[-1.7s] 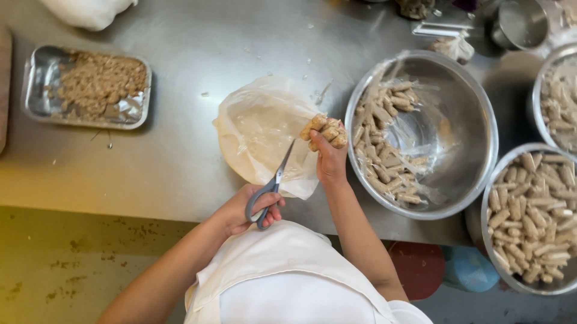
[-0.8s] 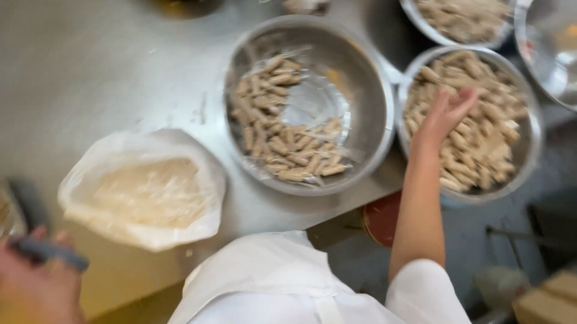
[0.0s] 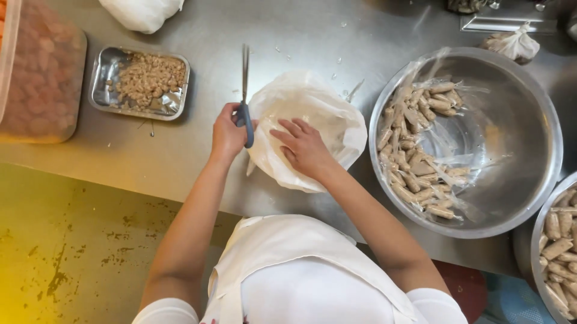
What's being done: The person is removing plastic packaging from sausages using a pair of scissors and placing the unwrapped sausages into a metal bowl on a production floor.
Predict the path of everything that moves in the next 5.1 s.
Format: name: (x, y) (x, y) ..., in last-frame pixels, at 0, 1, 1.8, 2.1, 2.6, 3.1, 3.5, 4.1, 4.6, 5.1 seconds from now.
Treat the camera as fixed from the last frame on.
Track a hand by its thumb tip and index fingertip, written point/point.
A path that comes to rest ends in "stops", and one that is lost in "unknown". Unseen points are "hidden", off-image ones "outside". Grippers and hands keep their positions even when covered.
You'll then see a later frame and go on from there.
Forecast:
blue-handled scissors: (244, 106) (217, 100) (233, 107) (313, 82) (276, 118) (293, 139) (317, 156) (315, 159) (299, 146) (306, 188)
white plastic scrap bag: (305, 132) (306, 124) (302, 125) (312, 142) (306, 131) stops
handful of sausages: hidden hidden hidden hidden hidden hidden (431, 194) (444, 165) (432, 153) (375, 142)
left hand: (256, 122)/(241, 107) (231, 115)/(221, 102) (252, 124)/(241, 103) (311, 106)/(313, 82) (287, 140)/(286, 116) (304, 159)/(301, 136) (322, 174)/(318, 152) (319, 174)/(317, 150) (314, 169)/(307, 148) (305, 212)/(297, 199)
right hand: (287, 147)/(277, 134) (335, 86)/(343, 54) (313, 121)/(305, 115) (315, 175)/(310, 171) (409, 186)/(412, 176) (406, 166)/(405, 148) (436, 198)/(432, 192) (454, 177)/(453, 168) (414, 155)/(433, 148) (359, 165)/(365, 140)

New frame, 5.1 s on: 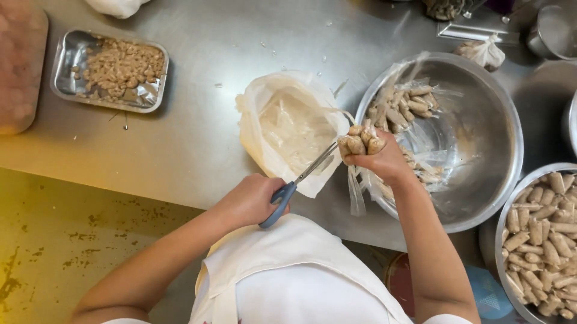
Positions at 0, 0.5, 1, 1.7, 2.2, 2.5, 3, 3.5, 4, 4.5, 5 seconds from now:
blue-handled scissors: (292, 186) (273, 189) (272, 184) (269, 187) (270, 187) (259, 175) (295, 191) (294, 179) (288, 181) (289, 186) (283, 185)
handful of sausages: (361, 141) (329, 146) (319, 147) (318, 150) (316, 157) (326, 151) (362, 110) (349, 116) (346, 123) (340, 129) (336, 138)
left hand: (291, 211)/(283, 198) (273, 206)/(272, 205) (270, 202)/(271, 200) (269, 207)/(266, 208) (270, 206)/(266, 208) (261, 192)/(262, 195) (302, 211)/(300, 216) (300, 197)/(299, 203) (293, 198)/(293, 204) (294, 205)/(294, 212) (290, 201)/(292, 208)
right hand: (345, 164)/(351, 140) (328, 165)/(328, 147) (325, 162)/(324, 146) (330, 161)/(328, 153) (326, 171)/(317, 154) (328, 165)/(323, 149) (357, 106)/(353, 93) (344, 113)/(345, 102) (338, 118)/(342, 113) (332, 126)/(338, 120) (329, 132)/(332, 131)

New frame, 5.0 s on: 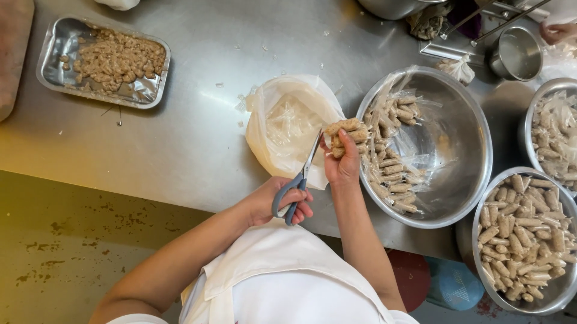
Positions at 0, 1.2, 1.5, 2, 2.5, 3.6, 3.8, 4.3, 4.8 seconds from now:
blue-handled scissors: (300, 179) (316, 147) (332, 149) (312, 146) (294, 144) (320, 162) (315, 156) (330, 159) (336, 169)
left hand: (308, 194)/(308, 201) (323, 159)/(320, 164) (341, 161)/(339, 165) unknown
right hand: (339, 130)/(343, 129) (554, 229)/(568, 231) (474, 156)/(472, 154) (391, 173)/(389, 159) (408, 167)/(407, 159) (402, 178)/(396, 170) (408, 171)/(402, 161) (410, 173)/(405, 165) (398, 170)/(402, 157)

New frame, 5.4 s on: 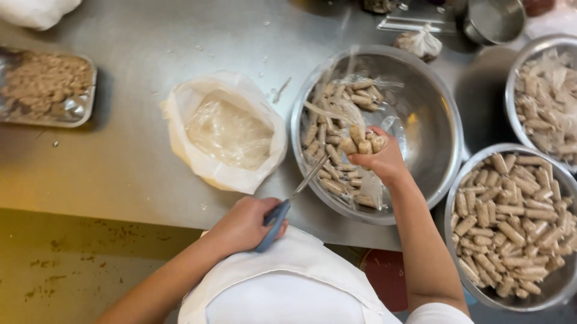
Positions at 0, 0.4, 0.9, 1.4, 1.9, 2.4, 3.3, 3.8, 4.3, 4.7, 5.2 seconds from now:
blue-handled scissors: (287, 203) (239, 187) (203, 191) (193, 187) (193, 191) (194, 187) (207, 202) (209, 193) (211, 191) (211, 184) (207, 192)
handful of sausages: (363, 142) (298, 140) (257, 147) (254, 146) (251, 139) (250, 150) (295, 111) (289, 120) (288, 123) (283, 126) (280, 124)
left hand: (285, 226)/(280, 209) (241, 212)/(232, 204) (201, 214)/(198, 213) (188, 211)/(191, 211) (194, 213)/(195, 220) (195, 208)/(196, 214) (208, 225)/(212, 233) (212, 213)/(215, 225) (214, 211)/(216, 220) (214, 202)/(216, 212) (209, 213)/(209, 221)
right hand: (349, 161)/(355, 138) (290, 162)/(296, 135) (255, 165)/(257, 141) (259, 155)/(259, 139) (264, 139)/(262, 137) (264, 150)/(260, 146) (289, 106)/(292, 98) (279, 116)/(285, 109) (284, 117)/(285, 112) (279, 119)/(280, 114) (277, 121)/(279, 107)

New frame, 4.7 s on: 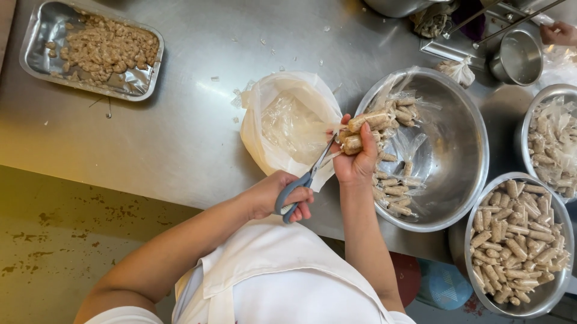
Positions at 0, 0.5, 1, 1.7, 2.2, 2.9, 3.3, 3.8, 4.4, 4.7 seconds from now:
blue-handled scissors: (308, 176) (306, 184) (302, 182) (300, 175) (294, 181) (280, 168) (330, 164) (334, 179) (343, 180) (340, 180)
handful of sausages: (365, 131) (367, 129) (366, 125) (345, 134) (343, 139) (418, 185) (528, 256) hidden hidden hidden
handful of sausages: hidden hidden hidden hidden hidden hidden hidden hidden (450, 121) (403, 113)
left hand: (312, 194)/(310, 203) (308, 204)/(304, 211) (304, 203)/(302, 208) (303, 197)/(300, 202) (296, 201)/(297, 207) (284, 182)/(286, 188) (331, 179)/(330, 184) (341, 191)/(340, 194) (352, 190)/(349, 194) (351, 191)/(347, 193)
right hand: (365, 124)/(361, 119) (367, 126)/(366, 113) (372, 131)/(367, 105) (347, 143)/(344, 116) (345, 137)/(340, 125) (431, 190)/(420, 176) (518, 238)/(541, 247) (390, 161)/(389, 155) (448, 129)/(453, 120) (398, 126)/(397, 106)

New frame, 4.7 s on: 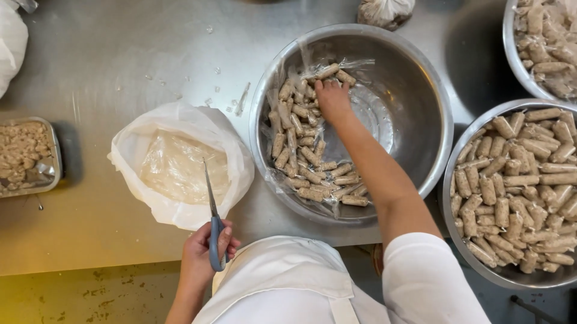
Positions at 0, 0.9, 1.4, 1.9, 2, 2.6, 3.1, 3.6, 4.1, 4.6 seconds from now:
blue-handled scissors: (215, 220) (215, 209) (228, 201) (216, 205) (210, 210) (190, 237) (152, 248) (147, 245) (156, 245) (153, 245)
handful of sausages: (330, 86) (353, 115) (320, 149) (339, 108) (344, 114) (239, 172) (208, 186) (197, 189) (216, 175) (201, 186)
left hand: (229, 228)/(233, 228) (229, 222)/(232, 220) (240, 213)/(243, 211) (229, 219)/(231, 214) (222, 223)/(223, 220) (193, 264)/(187, 254) (157, 273)/(152, 278) (149, 273)/(152, 270) (155, 272)/(158, 266) (152, 273)/(161, 266)
right hand: (330, 102)/(320, 81) (344, 132)/(349, 124) (316, 164)/(315, 140) (341, 116)/(344, 92) (347, 125)/(353, 105) (237, 196)/(235, 168) (211, 212)/(206, 183) (201, 212)/(195, 178) (221, 195)/(218, 174) (206, 203)/(207, 183)

